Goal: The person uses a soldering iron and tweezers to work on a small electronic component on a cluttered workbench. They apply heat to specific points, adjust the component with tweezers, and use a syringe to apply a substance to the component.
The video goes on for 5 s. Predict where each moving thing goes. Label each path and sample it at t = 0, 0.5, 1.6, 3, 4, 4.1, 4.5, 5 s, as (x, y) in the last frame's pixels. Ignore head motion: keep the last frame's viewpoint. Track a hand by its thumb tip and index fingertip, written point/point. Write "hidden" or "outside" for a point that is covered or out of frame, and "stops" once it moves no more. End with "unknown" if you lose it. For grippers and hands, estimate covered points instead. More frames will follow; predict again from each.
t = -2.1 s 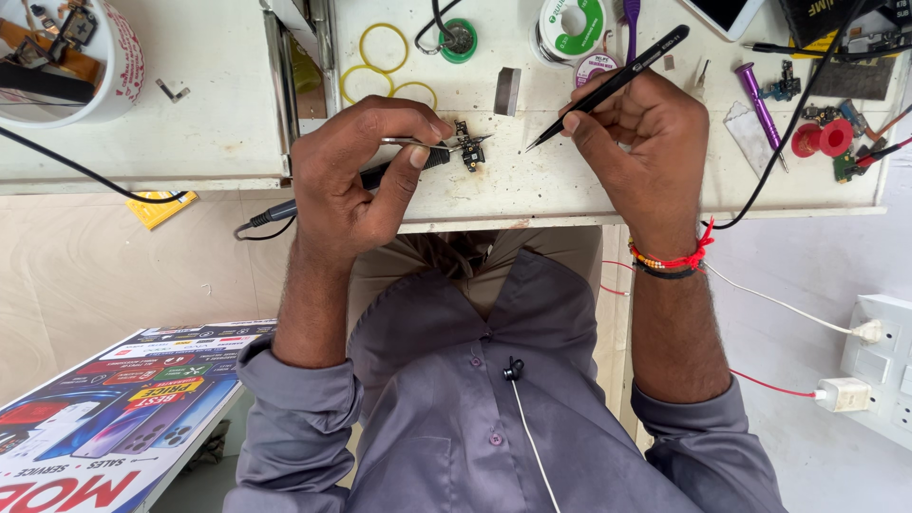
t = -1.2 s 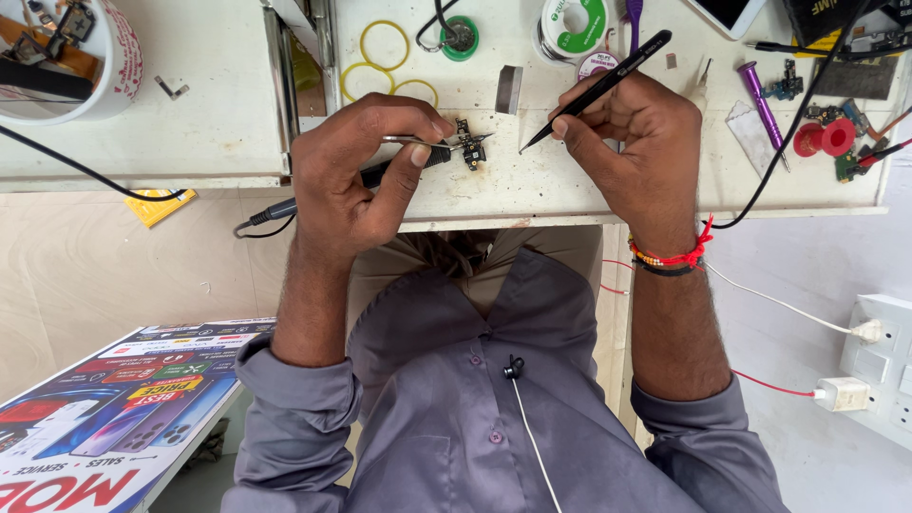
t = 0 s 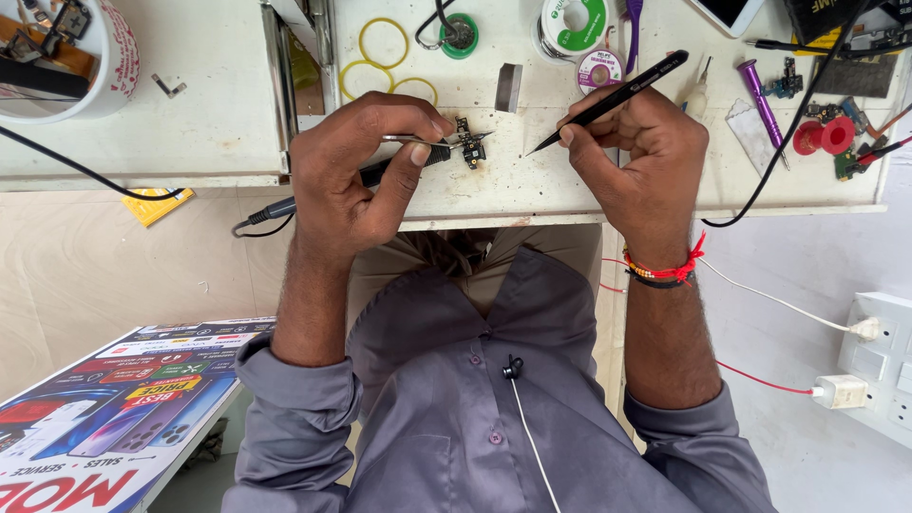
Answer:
black tweezers: (608, 103) (612, 102) (601, 108) (572, 228) (577, 223) (577, 223) (575, 222) (566, 216)
right hand: (567, 125)/(578, 117) (567, 125)/(581, 114) (561, 131)/(575, 126) (546, 206)/(557, 201) (547, 204)/(563, 199) (548, 204)/(564, 199) (547, 204)/(560, 199) (542, 197)/(550, 191)

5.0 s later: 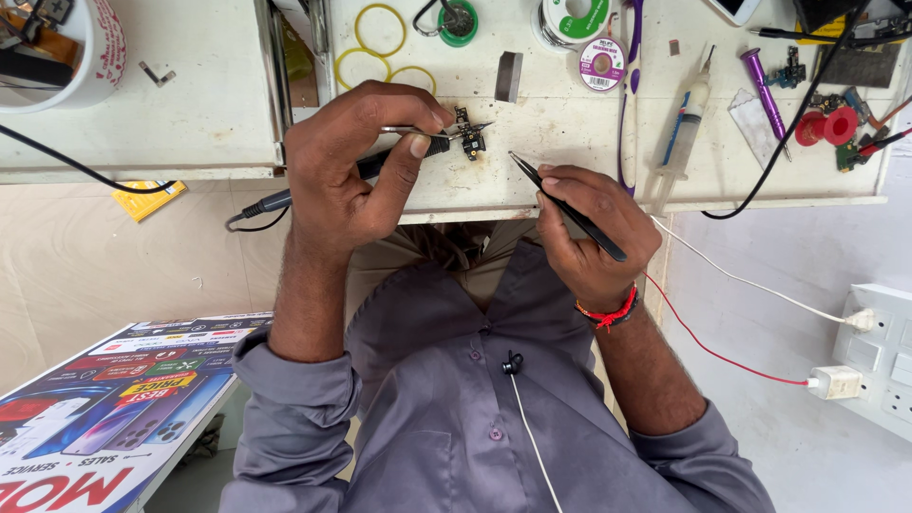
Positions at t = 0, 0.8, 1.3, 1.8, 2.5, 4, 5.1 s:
black tweezers: (569, 209) (593, 137) (596, 99) (593, 139) (574, 172) (615, 90) (620, 75)
right hand: (544, 190)/(552, 183) (553, 146)/(558, 132) (556, 121)/(565, 102) (561, 148)/(564, 132) (540, 165)/(547, 156) (575, 111)/(579, 92) (584, 93)/(607, 71)

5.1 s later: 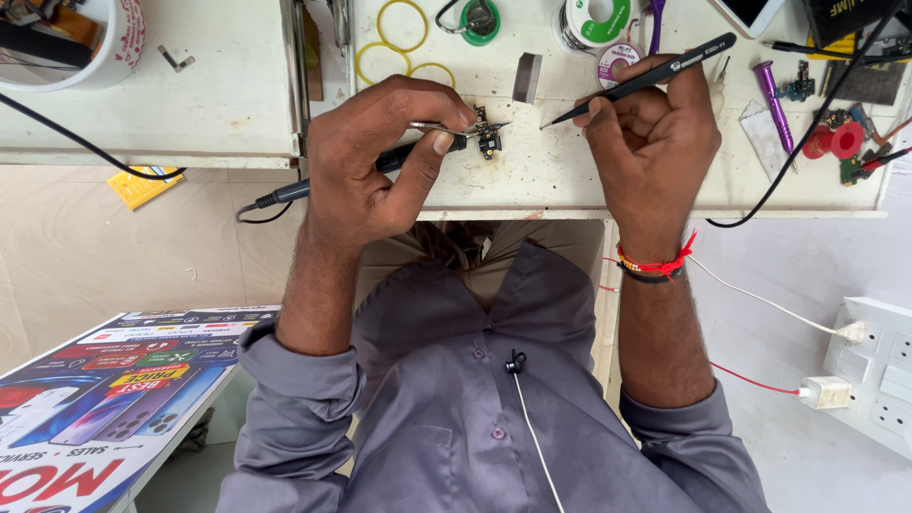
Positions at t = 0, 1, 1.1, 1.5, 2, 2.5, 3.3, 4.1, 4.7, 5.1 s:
black tweezers: (640, 83) (625, 114) (623, 118) (609, 117) (612, 105) (734, 82) (735, 129) (721, 107) (661, 111) (606, 112)
right hand: (602, 99)/(627, 78) (588, 126)/(594, 112) (587, 124)/(594, 113) (577, 130)/(583, 116) (587, 123)/(585, 112) (709, 96)/(707, 88) (753, 137)/(739, 134) (729, 116)/(717, 110) (627, 116)/(641, 101) (551, 114)/(565, 103)

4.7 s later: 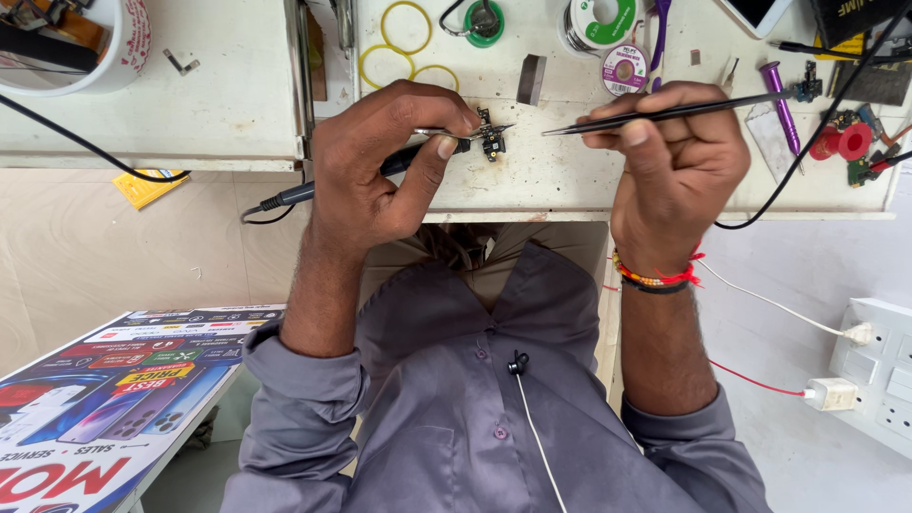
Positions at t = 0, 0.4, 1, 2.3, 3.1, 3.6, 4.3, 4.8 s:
black tweezers: (667, 114) (612, 115) (566, 124) (554, 132) (558, 131) (574, 136) stops
right hand: (632, 119)/(647, 103) (556, 117)/(571, 105) (524, 121)/(530, 116) (510, 125)/(521, 121) (517, 130)/(524, 119) (528, 132)/(539, 122) (527, 129)/(534, 121) (526, 128)/(531, 120)

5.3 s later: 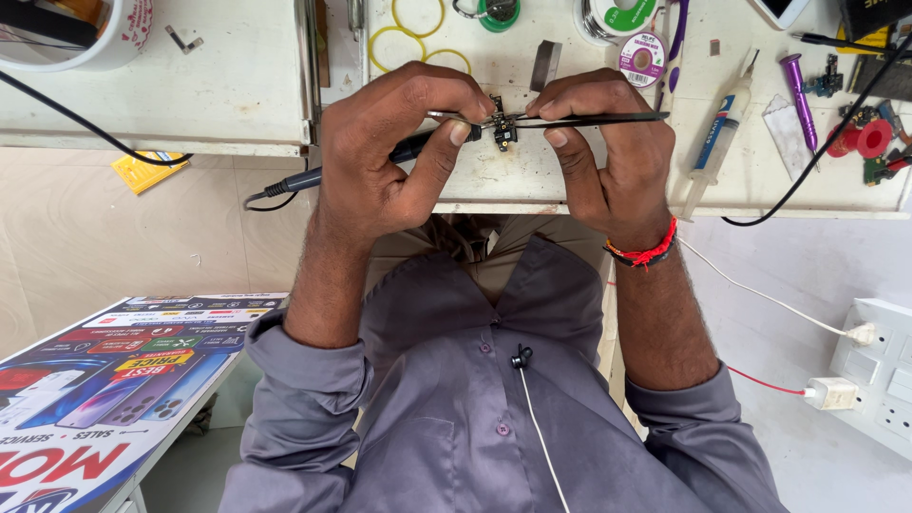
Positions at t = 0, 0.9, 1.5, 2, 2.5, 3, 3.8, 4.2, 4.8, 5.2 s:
black tweezers: (590, 120) (584, 122) (585, 122) (586, 122) (586, 120) (587, 121) (591, 120) (588, 121) (590, 123) (675, 167)
right hand: (544, 118)/(553, 107) (542, 119)/(547, 112) (542, 119)/(550, 110) (543, 119)/(552, 110) (543, 116)/(551, 107) (544, 117)/(552, 108) (546, 118)/(554, 108) (545, 120)/(553, 109) (545, 122)/(555, 113) (622, 160)/(647, 143)

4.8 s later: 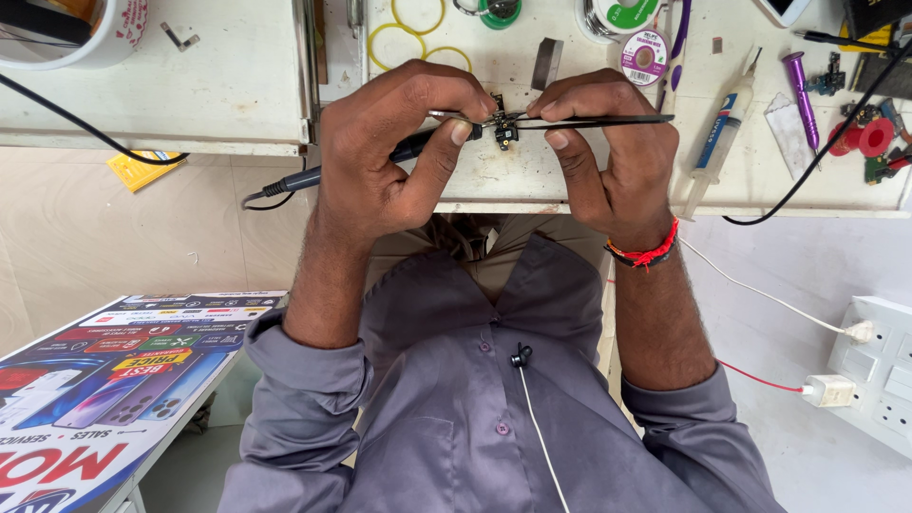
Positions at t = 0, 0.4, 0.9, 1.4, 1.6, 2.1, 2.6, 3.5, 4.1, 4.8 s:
black tweezers: (593, 121) (682, 161) (651, 182) (644, 177) (625, 174) (620, 168) (621, 126) (640, 118) stops
flux syringe with blue label: (722, 130) (722, 130) (722, 130) (722, 130) (722, 130) (722, 130) (722, 130) (728, 136) (749, 140) (693, 128)
right hand: (547, 120)/(557, 110) (625, 158)/(651, 141) (607, 181)/(631, 166) (591, 169)/(610, 157) (579, 160)/(597, 152) (580, 155)/(601, 147) (608, 190)/(599, 129) (722, 186)/(724, 146) (747, 190)/(760, 164) (892, 113)/(754, 121)

